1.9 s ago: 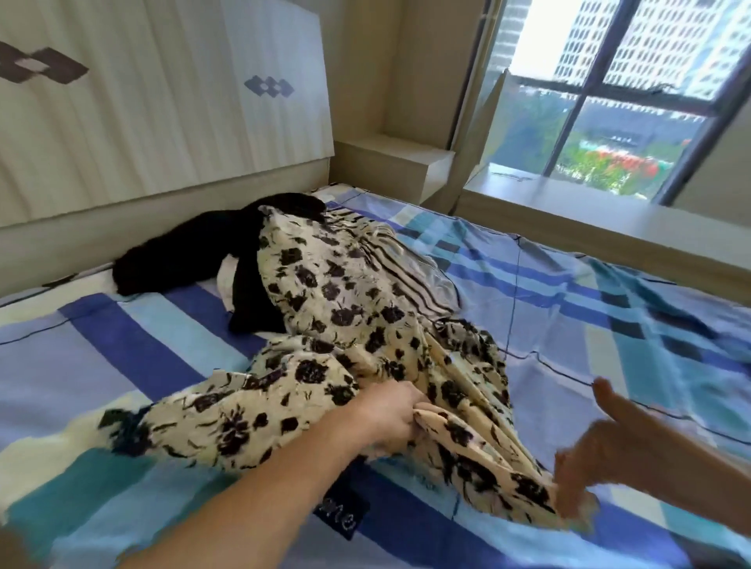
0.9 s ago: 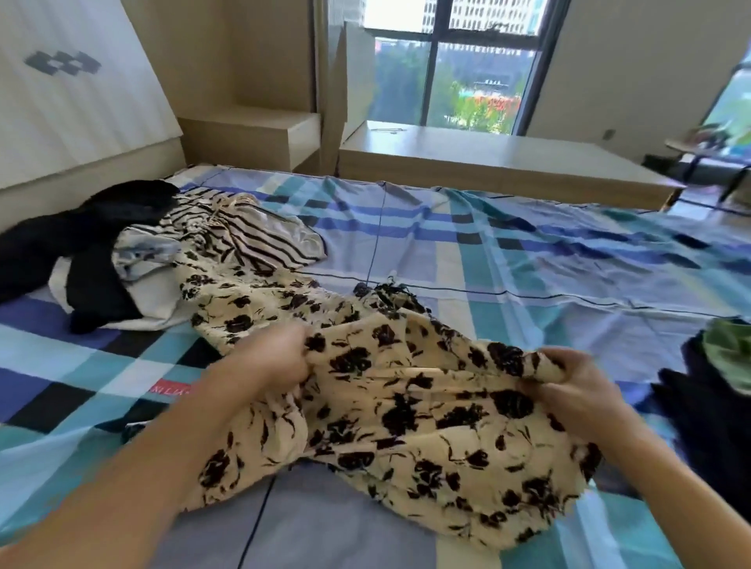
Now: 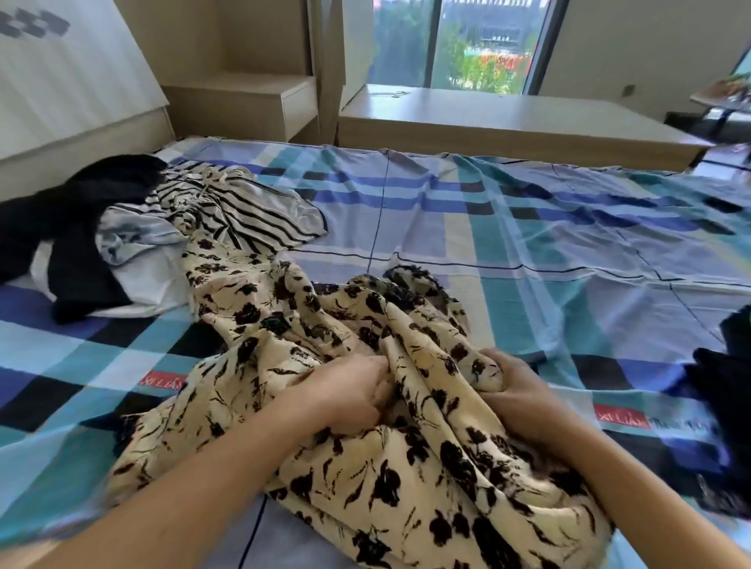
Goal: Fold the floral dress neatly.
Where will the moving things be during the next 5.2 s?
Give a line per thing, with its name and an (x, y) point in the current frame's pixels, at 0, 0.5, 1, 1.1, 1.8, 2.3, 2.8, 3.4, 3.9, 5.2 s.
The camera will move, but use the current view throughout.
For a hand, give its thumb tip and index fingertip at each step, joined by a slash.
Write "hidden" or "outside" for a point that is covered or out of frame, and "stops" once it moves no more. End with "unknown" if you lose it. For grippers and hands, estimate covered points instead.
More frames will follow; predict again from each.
cream dress with black floral print: (358, 405) (353, 363) (336, 377) (347, 384) (386, 383) (397, 403) (379, 400) (383, 401) (405, 384) outside
left hand: (372, 403)/(382, 384) (235, 298)/(222, 265) (428, 348)/(397, 339) (427, 352)/(421, 342) (354, 300)/(330, 303) (381, 323)/(388, 276) (436, 426)/(439, 371) (406, 421)/(411, 379) (387, 349)/(389, 326) outside
right hand: (456, 394)/(461, 363) (579, 355)/(575, 323) (437, 476)/(441, 445) (456, 431)/(464, 379) (587, 351)/(632, 344) (616, 479)/(571, 397) (563, 427)/(545, 413) (568, 435)/(580, 420) (574, 399)/(570, 362) outside

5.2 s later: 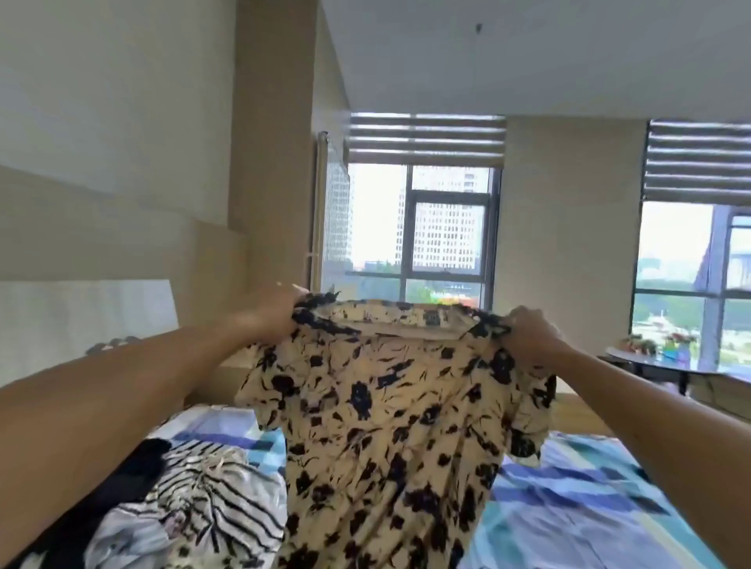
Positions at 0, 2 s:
cream dress with black floral print: (387, 446) outside
left hand: (303, 314)/(308, 317) (361, 381)/(364, 395)
right hand: (498, 332)/(506, 336) (439, 396)/(429, 401)

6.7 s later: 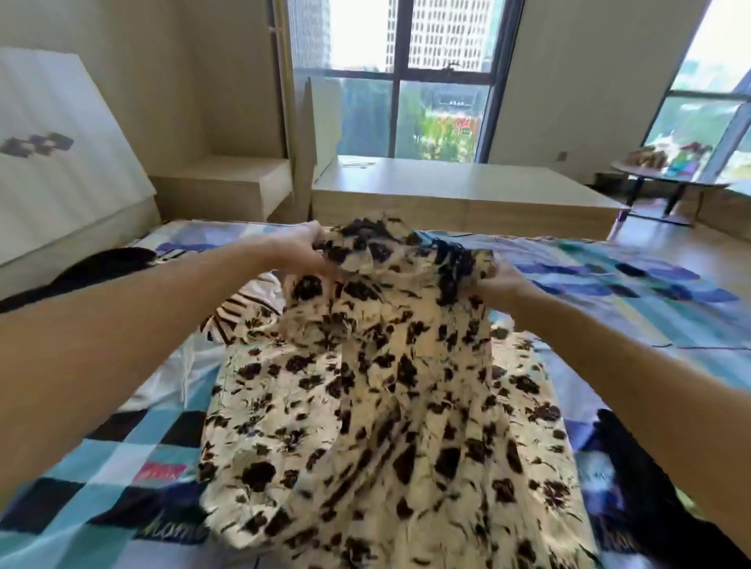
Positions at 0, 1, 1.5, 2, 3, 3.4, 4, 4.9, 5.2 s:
cream dress with black floral print: (393, 411) (384, 413) (380, 527) (380, 444) (354, 438) (329, 447) (306, 445) (308, 437) (313, 441)
left hand: (337, 282)/(323, 265) (310, 470)/(335, 459) outside (323, 368)/(324, 338) (447, 536)/(443, 475) (464, 479)/(434, 417) (387, 429)/(368, 409) (369, 445)/(378, 398) (275, 418)/(245, 389)
right hand: (452, 287)/(459, 275) (481, 490)/(451, 476) outside (443, 385)/(445, 347) (523, 469)/(562, 429) (457, 435)/(465, 361) (403, 486)/(391, 432) (402, 436)/(400, 391) (357, 423)/(378, 384)

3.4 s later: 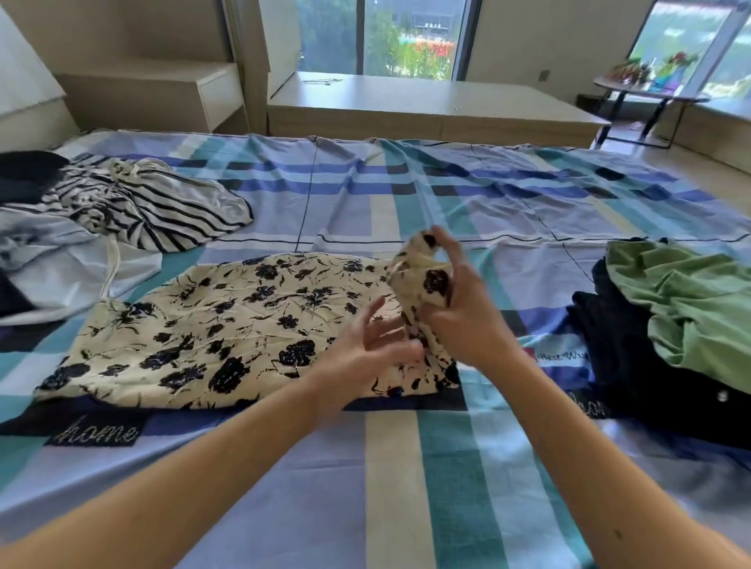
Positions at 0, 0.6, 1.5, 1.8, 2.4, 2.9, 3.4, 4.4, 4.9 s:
cream dress with black floral print: (270, 328) (247, 334) (255, 333) (263, 340) (278, 337) (320, 340) (339, 337) (234, 318) (246, 333)
left hand: (426, 345)/(396, 297) (345, 318)/(325, 302) (324, 336)/(334, 288) (215, 315)/(178, 288) (159, 309)/(159, 304) (312, 302)/(330, 295) (323, 343)/(319, 312) (267, 434)/(263, 439) (228, 333)/(208, 314)
right hand: (421, 309)/(430, 225) (360, 366)/(343, 308) (363, 327)/(360, 281) (312, 317)/(338, 281) (314, 323)/(343, 287) (336, 341)/(343, 292) (390, 338)/(429, 296) (188, 324)/(179, 301) (251, 338)/(267, 316)

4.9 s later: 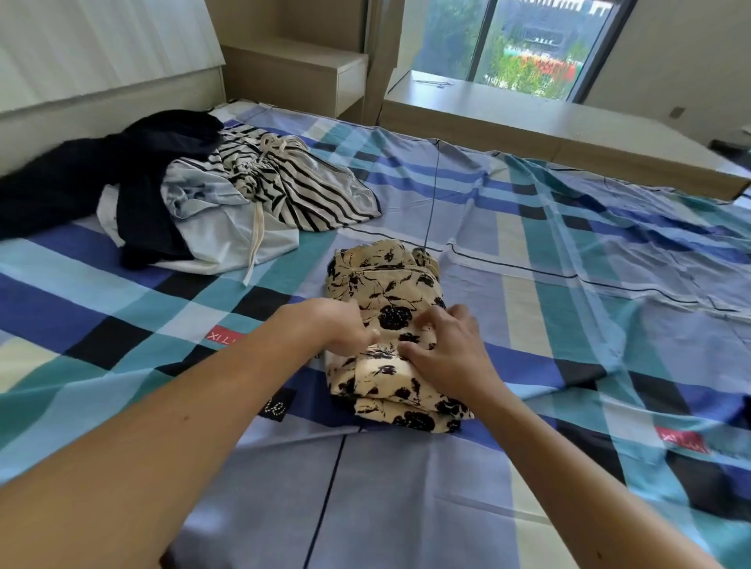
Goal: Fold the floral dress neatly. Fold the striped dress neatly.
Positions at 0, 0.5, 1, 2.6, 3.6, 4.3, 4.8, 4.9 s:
cream dress with black floral print: (390, 334) (437, 356) (592, 481) outside outside outside stops
left hand: (378, 332)/(352, 305) (419, 315)/(398, 277) (559, 442)/(557, 378) outside outside (534, 275)/(519, 241) (327, 255)/(310, 237) (304, 262)/(285, 245)
right hand: (397, 342)/(411, 322) (436, 373)/(442, 351) (553, 405)/(558, 354) outside outside (595, 309)/(602, 271) (338, 278)/(340, 254) (313, 281)/(313, 262)

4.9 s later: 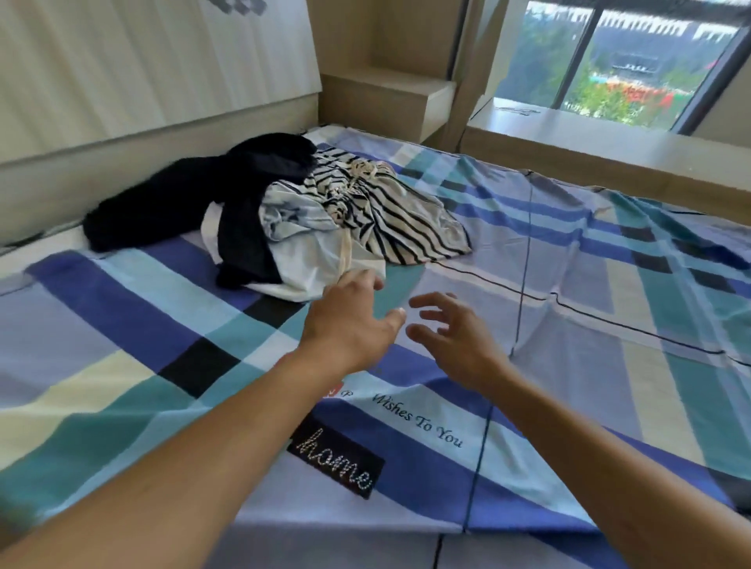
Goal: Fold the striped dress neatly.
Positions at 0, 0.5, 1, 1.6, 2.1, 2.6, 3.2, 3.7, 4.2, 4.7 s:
black and white striped dress: (387, 208) (387, 208) (372, 210) (443, 326) (610, 492) (658, 465) (671, 517) (595, 495) (666, 506) (657, 480)
left hand: (404, 308)/(382, 285) (362, 305)/(337, 290) (377, 318)/(352, 301) (507, 366)/(418, 320) outside outside (678, 540)/(636, 501) (516, 427)/(517, 400) (597, 451)/(599, 414) (476, 378)/(437, 310)
right hand: (406, 326)/(406, 304) (367, 270)/(370, 255) (414, 275)/(404, 273) outside outside/(708, 564) outside outside outside/(693, 560) outside outside

